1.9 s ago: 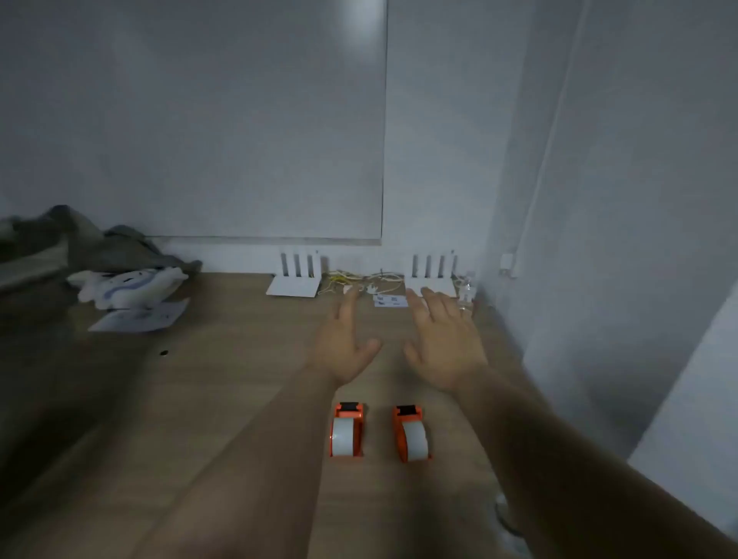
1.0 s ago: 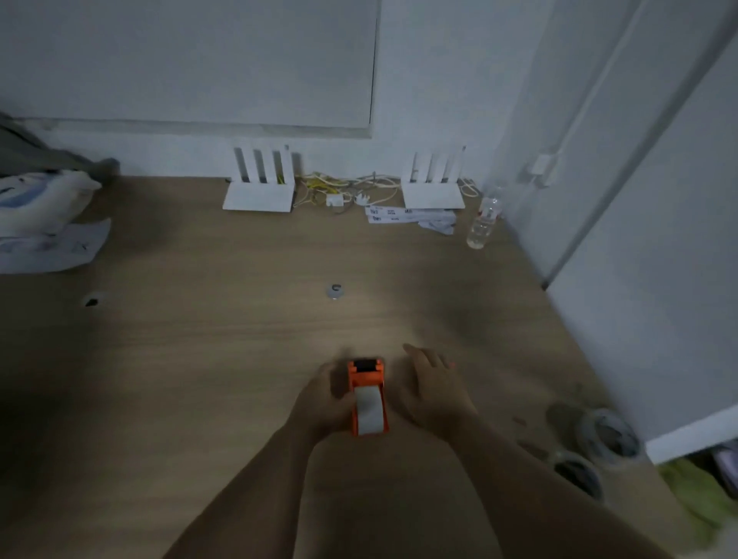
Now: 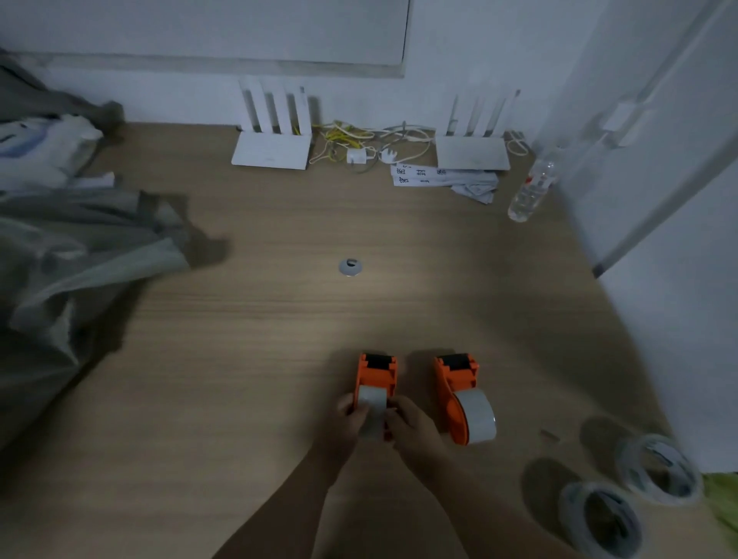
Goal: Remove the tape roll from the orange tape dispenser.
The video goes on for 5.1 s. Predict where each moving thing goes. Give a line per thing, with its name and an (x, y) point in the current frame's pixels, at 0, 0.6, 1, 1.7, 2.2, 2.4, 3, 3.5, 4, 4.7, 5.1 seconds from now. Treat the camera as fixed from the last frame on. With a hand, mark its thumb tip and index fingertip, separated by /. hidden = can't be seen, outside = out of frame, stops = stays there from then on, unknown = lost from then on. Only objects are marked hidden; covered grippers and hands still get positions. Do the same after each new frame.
orange tape dispenser: (376, 392) (375, 405) (366, 398) (365, 409) (378, 403) (384, 400) (378, 405) (376, 410) (379, 414) (388, 420) (388, 420)
orange tape dispenser: (460, 396) (460, 396) (460, 396) (460, 396) (460, 396) (460, 396) (460, 396) (460, 396) (458, 398) (415, 374) (407, 368)
thin whitish tape roll: (371, 410) (363, 410) (356, 403) (368, 408) (536, 351) (561, 347) (557, 356) stops
thin whitish tape roll: (475, 415) (475, 415) (475, 415) (475, 415) (475, 415) (475, 415) (475, 415) (475, 415) (474, 412) (421, 381) (404, 374)
left hand: (367, 405)/(378, 407) (356, 397)/(372, 396) (353, 390)/(368, 385) (347, 391)/(365, 388) (364, 391)/(380, 393) (367, 389)/(380, 390) (365, 402)/(378, 401) (372, 431)/(377, 427) (367, 398)/(362, 387) (418, 376)/(426, 367) (398, 370)/(417, 361)
right hand: (387, 412)/(379, 408) (393, 435)/(385, 423) (388, 421)/(388, 404) (378, 398)/(373, 409) (538, 366)/(543, 370) (556, 365)/(559, 367) (534, 372)/(538, 370) (477, 394)/(476, 406) (478, 387)/(473, 402) (436, 355)/(425, 369) (423, 401)/(415, 407)

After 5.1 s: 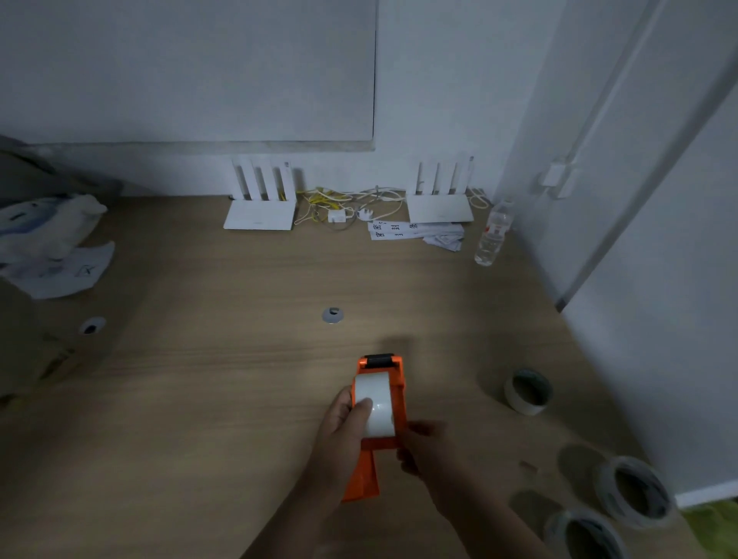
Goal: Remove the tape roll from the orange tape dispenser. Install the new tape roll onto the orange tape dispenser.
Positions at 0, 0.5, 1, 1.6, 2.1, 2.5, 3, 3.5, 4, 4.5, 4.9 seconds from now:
orange tape dispenser: (382, 402) (382, 412) (381, 421) (407, 415) (413, 413) (410, 416) (406, 418) (405, 434) (406, 439) (415, 439) (409, 436)
thin whitish tape roll: (375, 405) (377, 407) (403, 412) (589, 382) (574, 393) stops
left hand: (368, 401)/(385, 391) (372, 402)/(385, 392) (379, 410)/(385, 400) (405, 403)/(409, 395) (410, 401)/(413, 392) (406, 402)/(410, 394) (411, 410)/(420, 404) (411, 447)/(404, 429) (416, 465)/(410, 461) (414, 437)/(406, 413) (483, 465)/(493, 456)
right hand: (397, 433)/(389, 439) (415, 413)/(417, 407) (408, 394)/(404, 400) (590, 399)/(583, 397) (572, 405)/(568, 403) (551, 396)/(553, 392) (429, 447)/(424, 443) (426, 463)/(422, 463) (426, 476)/(425, 476) (509, 477)/(506, 482) (558, 522)/(569, 548)

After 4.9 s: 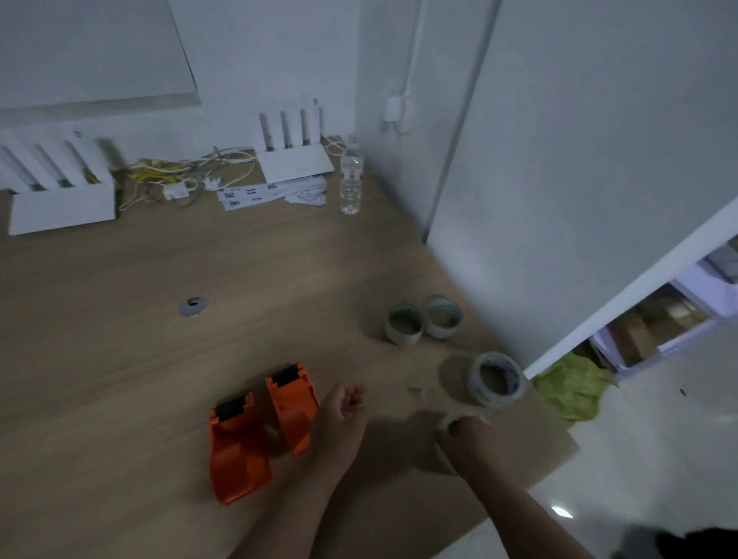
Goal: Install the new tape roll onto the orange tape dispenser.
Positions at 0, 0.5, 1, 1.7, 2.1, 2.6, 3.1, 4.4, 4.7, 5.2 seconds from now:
orange tape dispenser: (239, 447) (239, 447) (239, 447) (214, 452) (196, 432) (176, 423) (195, 422) (181, 437) (166, 435) (140, 425)
thick clear tape roll: (462, 440) (445, 409) (317, 385) (249, 421) (236, 428) (232, 429) (212, 434) (184, 450) (168, 452) (150, 450)
left hand: (362, 410)/(369, 397) (356, 415)/(371, 401) (218, 421)/(229, 405) (217, 449)/(231, 459) (202, 432)/(220, 433) (186, 430)/(206, 425) (224, 436)/(219, 416) (221, 455)/(203, 441) (194, 440)/(191, 437) (167, 430)/(180, 443)
right hand: (438, 430)/(449, 448) (422, 419)/(432, 417) (318, 392)/(310, 388) (250, 417)/(247, 414) (238, 427)/(235, 423) (240, 427)/(230, 419) (221, 434)/(198, 419) (151, 336)/(165, 344) (145, 305)/(173, 321) (135, 263)/(161, 284)

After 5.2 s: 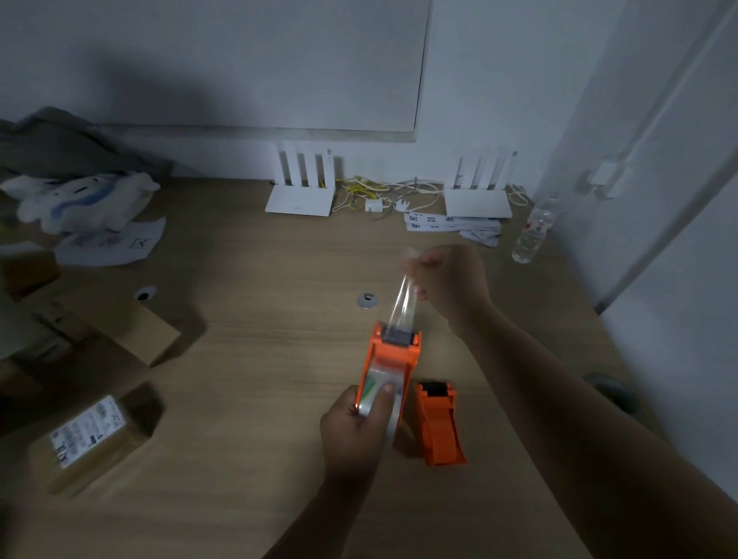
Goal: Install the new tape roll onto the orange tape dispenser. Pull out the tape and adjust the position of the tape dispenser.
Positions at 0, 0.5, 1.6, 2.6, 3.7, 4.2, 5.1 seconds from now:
orange tape dispenser: (389, 376) (393, 378) (377, 371) (369, 434) (357, 436) stops
thick clear tape roll: (381, 398) (388, 414) (369, 405) (359, 453) (353, 460) stops
thick clear tape roll: (673, 498) (673, 498) (673, 498) (673, 498) (673, 498) (673, 498) (628, 458)
left hand: (392, 388)/(389, 403) (399, 404)/(396, 410) (368, 394)/(376, 397) (359, 457)/(344, 447) (436, 408)/(435, 389) (537, 437)/(535, 416) (496, 434)/(495, 425)
right hand: (402, 258)/(409, 278) (413, 274)/(409, 280) (414, 338)/(378, 365) (378, 454)/(386, 423) (450, 403)/(454, 392) (616, 449)/(626, 440) (619, 468)/(619, 456)

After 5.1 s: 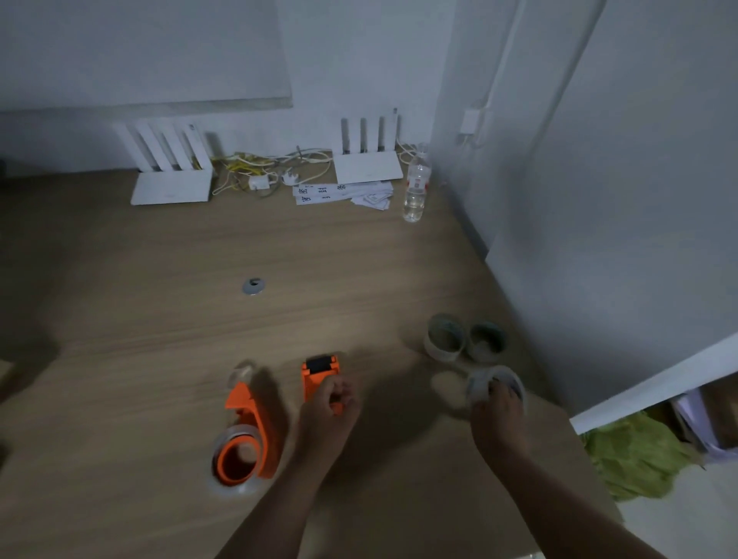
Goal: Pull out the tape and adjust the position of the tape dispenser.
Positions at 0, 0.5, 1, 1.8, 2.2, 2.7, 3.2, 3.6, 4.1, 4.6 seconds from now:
orange tape dispenser: (323, 386) (323, 386) (321, 402) (293, 363) (296, 376) (301, 389) (297, 393) (297, 383) (287, 371) (286, 367)
thick clear tape roll: (496, 391) (380, 385) (356, 396) (290, 379) (292, 393) (290, 406) (284, 411) (287, 407) (277, 400) (273, 399)
left hand: (358, 400)/(359, 392) (310, 404)/(305, 401) (304, 400)/(319, 404) (274, 373)/(286, 377) (292, 396)/(292, 387) (287, 403)/(284, 390) (278, 395)/(284, 407) (276, 402)/(280, 408) (258, 390)/(263, 417) (243, 384)/(257, 418)
right hand: (484, 403)/(487, 391) (386, 400)/(380, 391) (362, 414)/(358, 398) (292, 385)/(279, 378) (291, 352)/(282, 347) (291, 318)/(287, 324) (299, 279)/(315, 302) (304, 265)/(303, 284) (292, 249)/(293, 268) (300, 246)/(300, 265)

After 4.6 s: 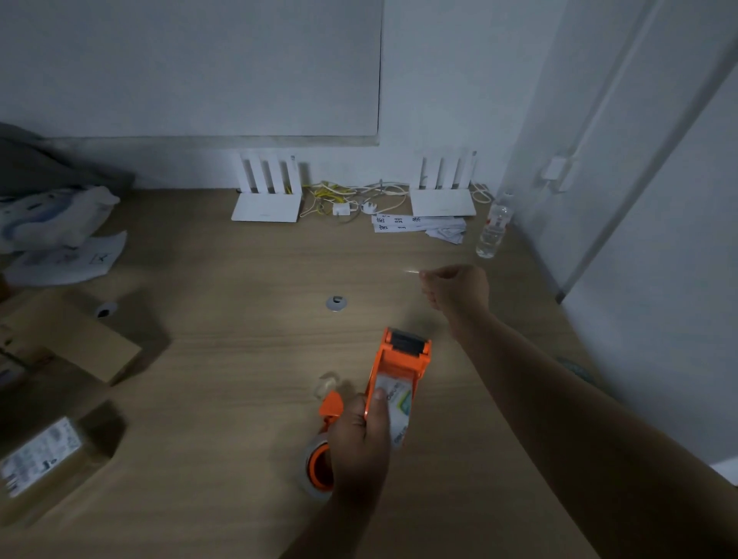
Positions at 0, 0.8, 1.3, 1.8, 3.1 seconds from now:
orange tape dispenser: (398, 382) (395, 383) (393, 388) (392, 394) (419, 440)
thick clear tape roll: (391, 409) (389, 421) (386, 422) (381, 419) (413, 460)
left hand: (378, 391)/(382, 424) (375, 414)/(371, 447) (367, 413)/(370, 442) (361, 403)/(381, 422) (406, 458)/(399, 459)
right hand: (418, 272)/(419, 289) (404, 326)/(413, 328) (423, 325)/(420, 332) (400, 412)/(385, 414) (429, 462)/(437, 440)

